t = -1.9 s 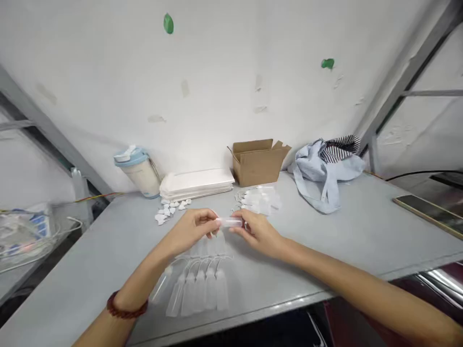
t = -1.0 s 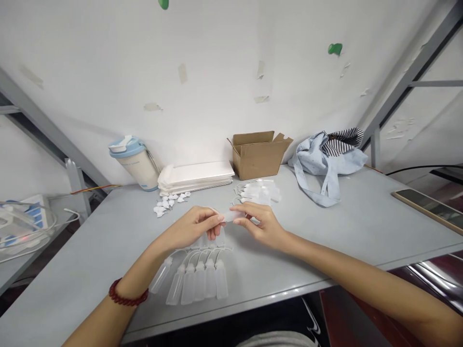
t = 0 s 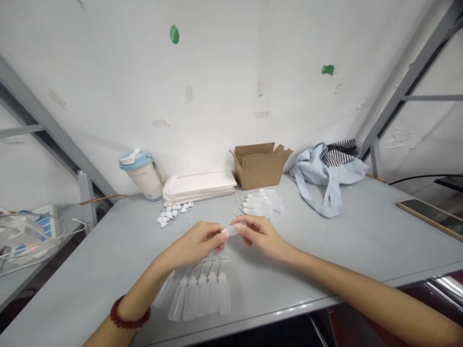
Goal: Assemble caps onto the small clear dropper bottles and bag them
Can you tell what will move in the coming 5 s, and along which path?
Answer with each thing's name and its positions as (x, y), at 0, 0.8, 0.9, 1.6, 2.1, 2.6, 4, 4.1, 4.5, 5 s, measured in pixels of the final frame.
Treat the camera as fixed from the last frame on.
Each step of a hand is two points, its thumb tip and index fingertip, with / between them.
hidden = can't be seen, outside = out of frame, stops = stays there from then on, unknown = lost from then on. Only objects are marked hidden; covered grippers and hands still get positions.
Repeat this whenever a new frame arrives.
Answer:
clear dropper bottle with white cap: (231, 230) (234, 235) (239, 223) (234, 227) (242, 224) (241, 225) (235, 230) (241, 227) (246, 230) (243, 261)
left hand: (230, 236)/(225, 252) (226, 237)/(223, 245) (227, 232)/(225, 241) (221, 236)/(216, 244) (224, 225)/(216, 237) (238, 242)/(224, 201) (242, 255)/(223, 196) (242, 255)/(224, 196) (241, 256)/(227, 198) (253, 274)/(247, 212)
right hand: (236, 225)/(231, 229) (235, 223)/(245, 240) (241, 213)/(247, 230) (242, 222)/(231, 232) (249, 219)/(234, 229) (249, 218)/(234, 232) (243, 225)/(238, 230) (245, 222)/(240, 224) (238, 238)/(239, 243) (226, 282)/(239, 285)

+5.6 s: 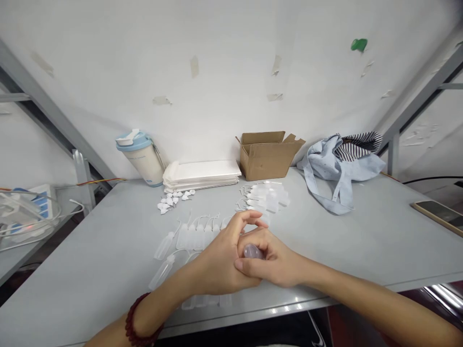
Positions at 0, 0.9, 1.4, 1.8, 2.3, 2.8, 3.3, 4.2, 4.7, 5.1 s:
clear dropper bottle with white cap: (252, 254) (256, 254) (256, 226) (261, 216) (252, 222) (250, 227) (247, 226) (262, 215) stops
left hand: (260, 278)/(262, 218) (264, 269)/(258, 236) (252, 245)/(249, 217) (255, 233)/(259, 249) (247, 223)/(242, 248) (245, 224)/(236, 251) (237, 226)/(240, 233) (184, 201)/(189, 195) (185, 202)/(184, 205) (195, 198)/(193, 197)
right hand: (235, 265)/(254, 271) (234, 284)/(254, 277) (239, 228)/(252, 241) (263, 195)/(255, 212) (254, 207)/(256, 217) (251, 210)/(262, 225) (243, 209)/(254, 225) (262, 199)/(258, 201) (241, 238)/(226, 234) (234, 243)/(226, 241)

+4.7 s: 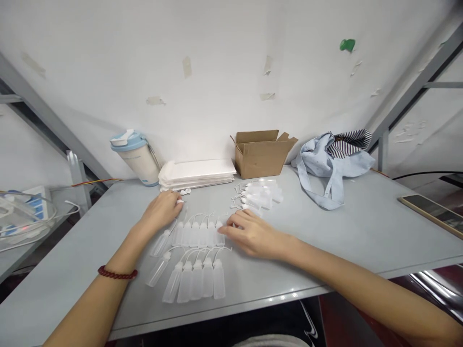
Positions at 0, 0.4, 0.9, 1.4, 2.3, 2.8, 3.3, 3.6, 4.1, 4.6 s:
clear dropper bottle: (220, 233) (221, 233) (225, 226) (227, 219) (226, 219) (225, 222) (226, 220) (226, 217) (229, 221) (228, 230)
small white cap: hidden (187, 195) (197, 198) (217, 204) (218, 205) (219, 208) (214, 208) (215, 207) (218, 211) (220, 220)
left hand: (181, 201)/(180, 204) (190, 197)/(188, 196) (201, 199)/(199, 200) (220, 206)/(221, 211) (218, 204)/(223, 205) (218, 205)/(226, 208) (219, 209)/(222, 213) (220, 209)/(221, 214) (225, 214)/(224, 204) (225, 224)/(228, 217)
right hand: (235, 234)/(220, 231) (228, 239)/(221, 237) (225, 241)/(225, 237) (234, 234)/(224, 231) (232, 229)/(228, 229) (233, 229)/(232, 221) (236, 221)/(233, 218) (235, 216)/(235, 217) (226, 234)/(229, 221) (229, 232)/(226, 243)

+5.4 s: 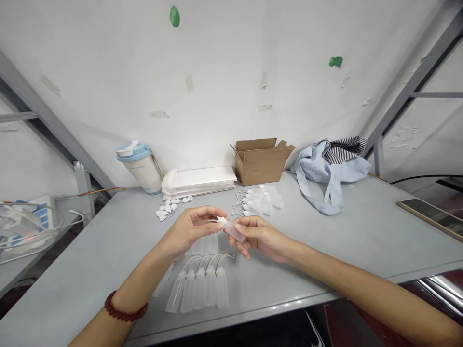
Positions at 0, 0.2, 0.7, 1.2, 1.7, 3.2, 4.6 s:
small white cap: (221, 221) (223, 224) (225, 226) (228, 226) (229, 229) (227, 225) (228, 224)
left hand: (224, 224)/(227, 219) (226, 225)/(228, 222) (228, 223)/(228, 233) (232, 226)/(228, 240) (235, 229)/(232, 236) (230, 222)/(228, 242) (229, 220)/(226, 244)
right hand: (235, 225)/(231, 238) (233, 226)/(227, 230) (232, 227)/(228, 233) (234, 223)/(233, 228) (233, 221)/(234, 227) (239, 228)/(237, 224) (239, 228)/(238, 223)

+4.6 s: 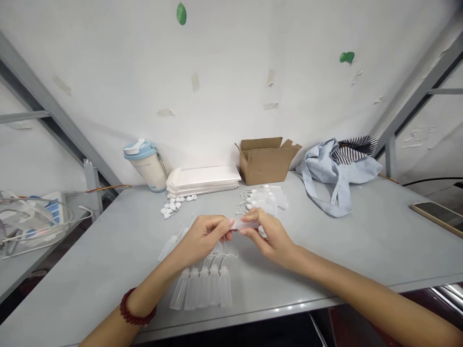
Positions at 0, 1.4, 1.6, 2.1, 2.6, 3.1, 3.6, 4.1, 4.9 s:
clear dropper bottle: (245, 224) (247, 215) (248, 218) (252, 209) (254, 211) (260, 223) stops
clear dropper bottle: (225, 287) (225, 287) (225, 287) (225, 287) (225, 287) (224, 283) (236, 271) (239, 244) (234, 238)
small white cap: (232, 224) (239, 213) (243, 216) (244, 207) (246, 206) (251, 219) stops
small white cap: hidden hidden hidden hidden hidden hidden (199, 203) (204, 201) (224, 218)
left hand: (233, 220)/(229, 243) (184, 207)/(196, 201) (182, 207)/(196, 202) (185, 208)/(193, 207) (188, 210)/(193, 210) (192, 207)/(196, 205) (200, 203)/(201, 202) (208, 200)/(205, 207) (228, 218)/(225, 221)
right hand: (244, 228)/(242, 223) (247, 219)/(246, 218) (251, 221)/(246, 219) (252, 209)/(250, 208) (254, 212)/(249, 216) (227, 311)/(226, 296) (229, 298)/(239, 288) (236, 255)/(242, 257) (240, 251)/(234, 254)

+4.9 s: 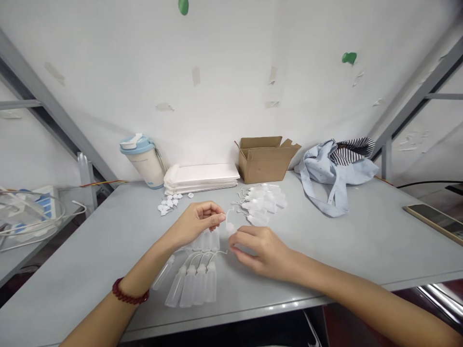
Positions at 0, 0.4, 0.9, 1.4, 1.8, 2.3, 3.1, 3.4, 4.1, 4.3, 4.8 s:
clear dropper bottle: (232, 236) (228, 237) (229, 233) (233, 235) (239, 236) (239, 232) (240, 230) (241, 228) (241, 224) stops
small white cap: (222, 216) (219, 223) (217, 222) (224, 225) (226, 233) (227, 229) (228, 224) stops
left hand: (226, 215)/(223, 219) (224, 224)/(224, 221) (221, 226)/(222, 223) (229, 222)/(215, 234) (232, 231)/(218, 240) (232, 229)/(224, 233) (230, 220)/(221, 240) (231, 225)/(232, 232) (233, 222)/(237, 227) (232, 226)/(239, 223) (232, 221)/(231, 233)
right hand: (237, 249)/(232, 252) (235, 252)/(240, 248) (236, 243)/(241, 239) (242, 241)/(243, 235) (244, 234)/(246, 229) (240, 229)/(245, 225) (243, 224)/(247, 224) (244, 222)/(250, 221) (244, 217)/(248, 219) stops

